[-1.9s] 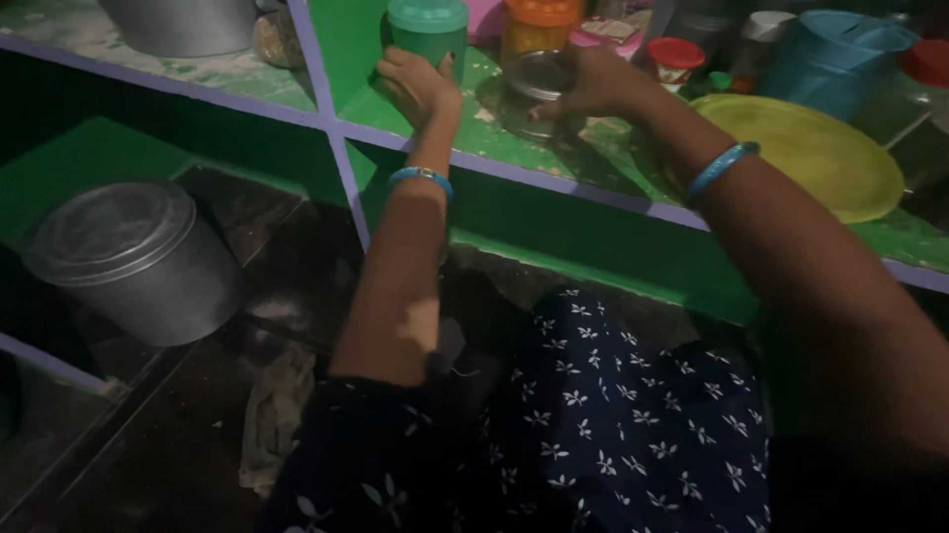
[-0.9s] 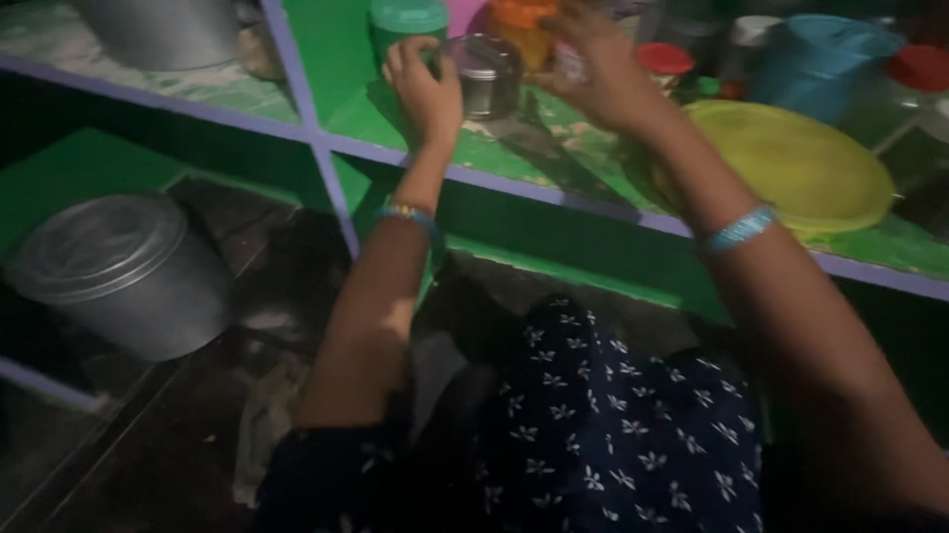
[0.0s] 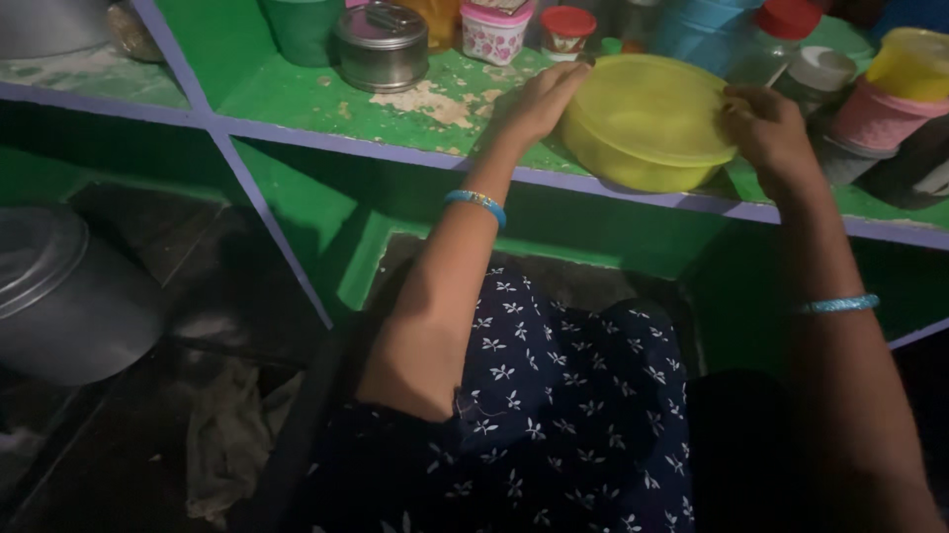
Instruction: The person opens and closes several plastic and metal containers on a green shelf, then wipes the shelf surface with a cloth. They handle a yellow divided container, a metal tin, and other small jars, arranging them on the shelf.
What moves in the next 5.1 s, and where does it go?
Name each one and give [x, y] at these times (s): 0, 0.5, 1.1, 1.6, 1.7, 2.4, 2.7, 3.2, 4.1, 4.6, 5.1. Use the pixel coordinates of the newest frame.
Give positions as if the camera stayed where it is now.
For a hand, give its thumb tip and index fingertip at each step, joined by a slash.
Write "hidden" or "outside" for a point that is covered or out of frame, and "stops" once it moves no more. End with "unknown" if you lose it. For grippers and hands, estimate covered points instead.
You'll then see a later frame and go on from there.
yellow divided container with lid: [651, 121] [630, 123] [635, 122] [632, 121] [629, 124] [641, 129] [637, 129] [638, 133] [640, 115] [634, 118] [629, 119]
left hand: [582, 69]/[582, 65] [559, 75]/[567, 70] [560, 66]/[569, 77] [559, 69]/[563, 67] [562, 67]/[570, 66] [572, 69]/[569, 74] [572, 59]/[575, 73] [564, 57]/[554, 66] [568, 62]/[561, 55] [563, 53]/[557, 38] [542, 46]/[532, 44]
right hand: [726, 112]/[725, 89] [701, 109]/[712, 91] [720, 96]/[729, 73] [615, 67]/[623, 62] [609, 66]/[621, 65] [607, 67]/[610, 50] [610, 66]/[615, 60] [612, 67]/[624, 65] [639, 122]/[636, 60] [619, 151]/[598, 108] [593, 144]/[581, 107]

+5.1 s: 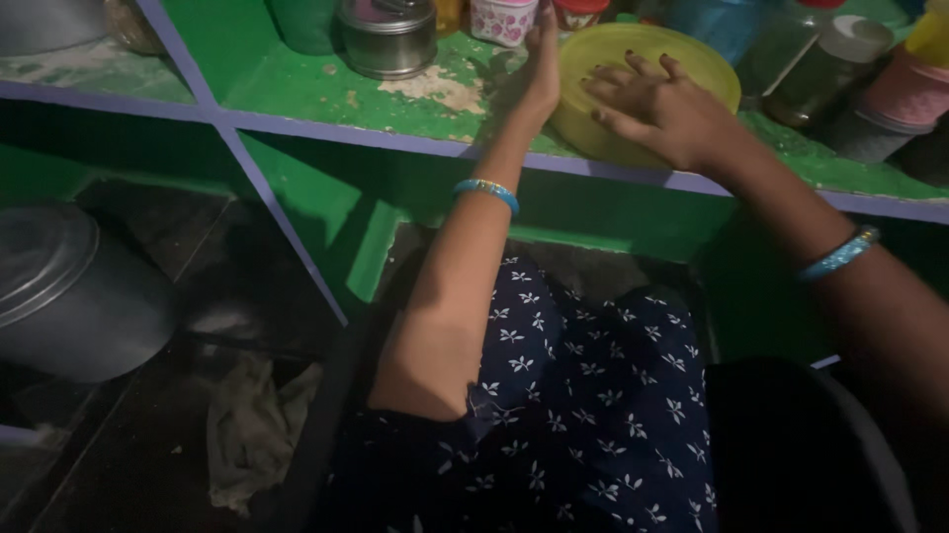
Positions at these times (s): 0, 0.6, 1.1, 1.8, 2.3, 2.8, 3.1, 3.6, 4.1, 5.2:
left hand: [547, 20]/[535, 19] [530, 20]/[547, 36] [537, 17]/[551, 22] [524, 4]/[555, 35] [534, 13]/[552, 20] [530, 14]/[547, 27] [530, 12]/[546, 26] [524, 9]/[545, 25] [530, 16]/[548, 27] [520, 8]/[562, 18]
right hand: [604, 123]/[590, 83] [559, 96]/[571, 68] [638, 125]/[611, 94] [578, 97]/[578, 70] [618, 130]/[604, 74] [617, 123]/[604, 83] [602, 113]/[596, 74] [562, 90]/[576, 62] [637, 118]/[609, 94] [552, 91]/[568, 74]

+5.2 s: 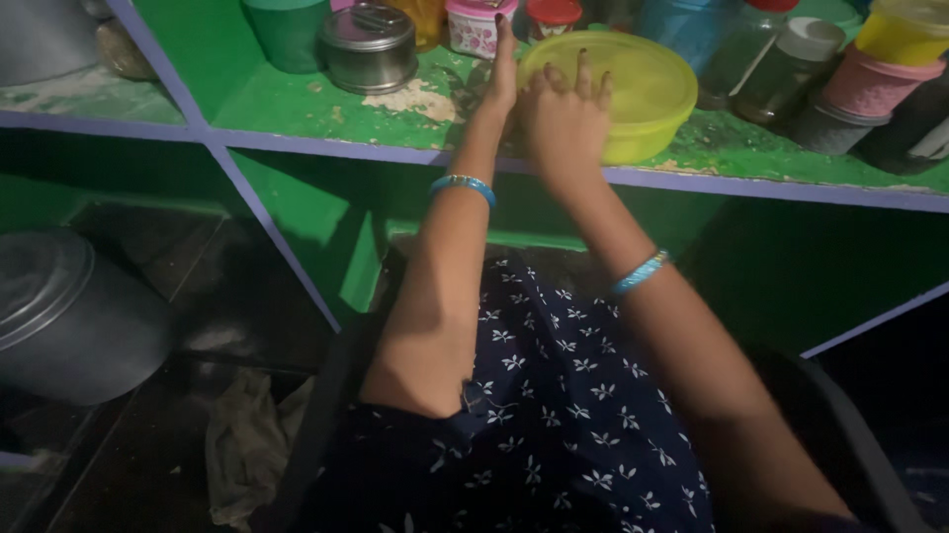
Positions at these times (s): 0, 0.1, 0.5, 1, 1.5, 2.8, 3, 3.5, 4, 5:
left hand: [495, 16]/[537, 24] [495, 19]/[534, 23] [502, 24]/[510, 28] [506, 24]/[512, 28] [501, 19]/[519, 30] [509, 24]/[532, 32] [509, 25]/[533, 35] [514, 28]/[532, 34] [516, 25]/[529, 28] [505, 10]/[531, 24]
right hand: [529, 95]/[543, 77] [524, 93]/[541, 74] [577, 113]/[599, 72] [591, 120]/[585, 88] [544, 98]/[570, 77] [576, 112]/[580, 82] [548, 98]/[568, 77] [568, 111]/[562, 75] [610, 127]/[600, 89] [530, 92]/[568, 72]

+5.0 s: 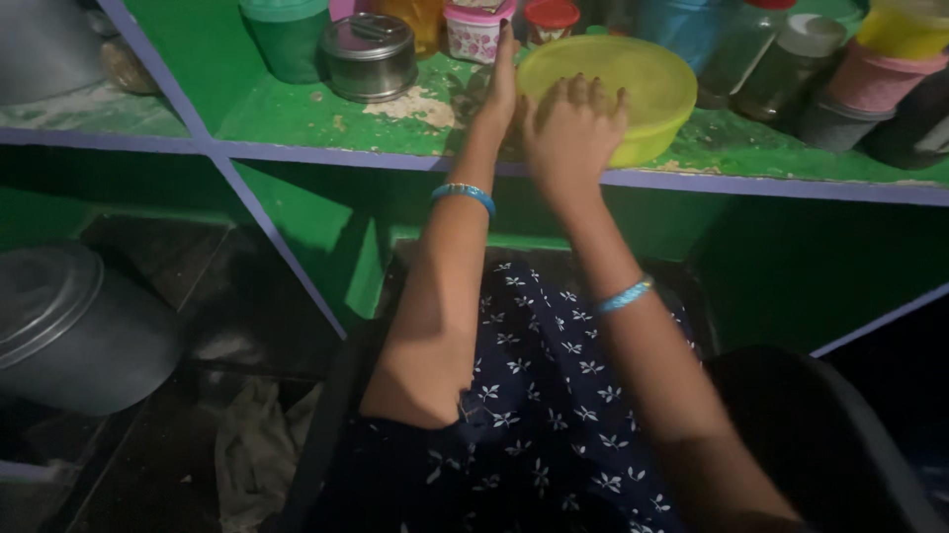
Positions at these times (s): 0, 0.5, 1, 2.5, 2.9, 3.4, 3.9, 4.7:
yellow divided container with lid: [607, 101] [610, 94] [607, 96] [608, 99] [621, 102] [630, 104] [632, 112] [621, 109]
left hand: [501, 21]/[528, 34] [503, 22]/[522, 33] [499, 28]/[521, 38] [539, 47]/[546, 38] [540, 57]/[544, 50] [549, 62]/[558, 49] [555, 66]/[562, 51] [543, 67]/[552, 51]
right hand: [528, 100]/[565, 79] [563, 112]/[577, 81] [592, 127]/[585, 97] [611, 35]/[624, 14] [581, 74]/[591, 45] [565, 57]/[563, 51] [567, 66]/[563, 49] [557, 78]/[592, 35]

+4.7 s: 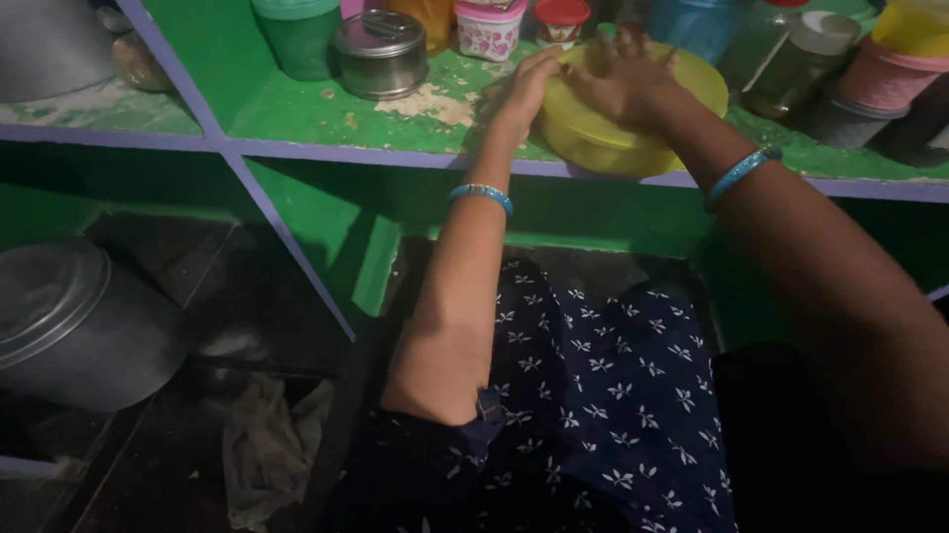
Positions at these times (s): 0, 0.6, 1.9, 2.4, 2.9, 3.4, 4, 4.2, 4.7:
right hand: [568, 74]/[602, 32] [583, 83]/[585, 42] [570, 77]/[601, 39] [565, 87]/[561, 43] [570, 79]/[597, 36] [562, 83]/[590, 69] [578, 86]/[572, 59] [571, 80]/[572, 56] [562, 75]/[587, 38]

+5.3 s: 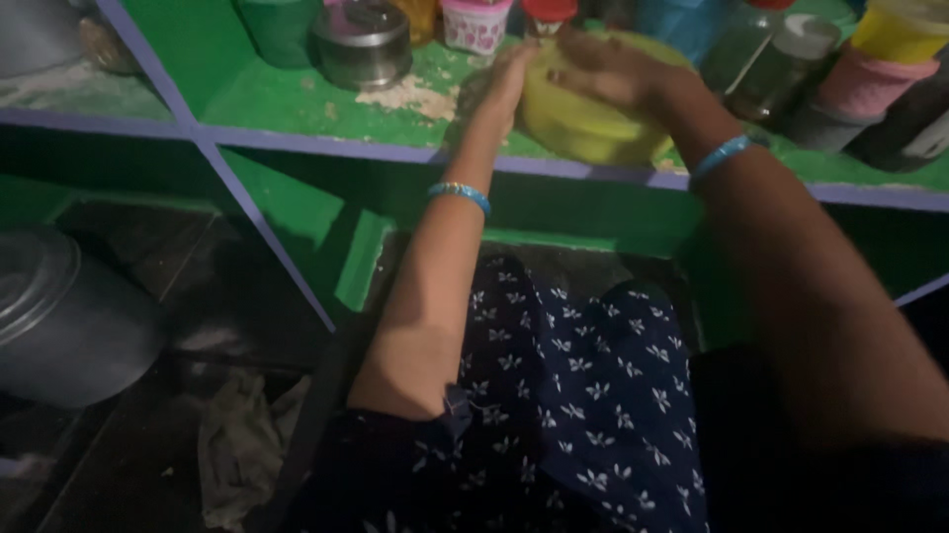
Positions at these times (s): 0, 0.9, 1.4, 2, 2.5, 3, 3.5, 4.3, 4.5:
yellow divided container with lid: [608, 98] [601, 112] [605, 102] [595, 108] [598, 113] [598, 115] [601, 108] [603, 102] [604, 100]
right hand: [552, 80]/[560, 35] [558, 43]/[553, 42] [594, 37]/[619, 40] [570, 21]/[567, 21] [540, 43]/[543, 29] [557, 41]/[560, 20] [620, 55]/[655, 31] [579, 106]/[584, 64] [604, 102]/[607, 63]

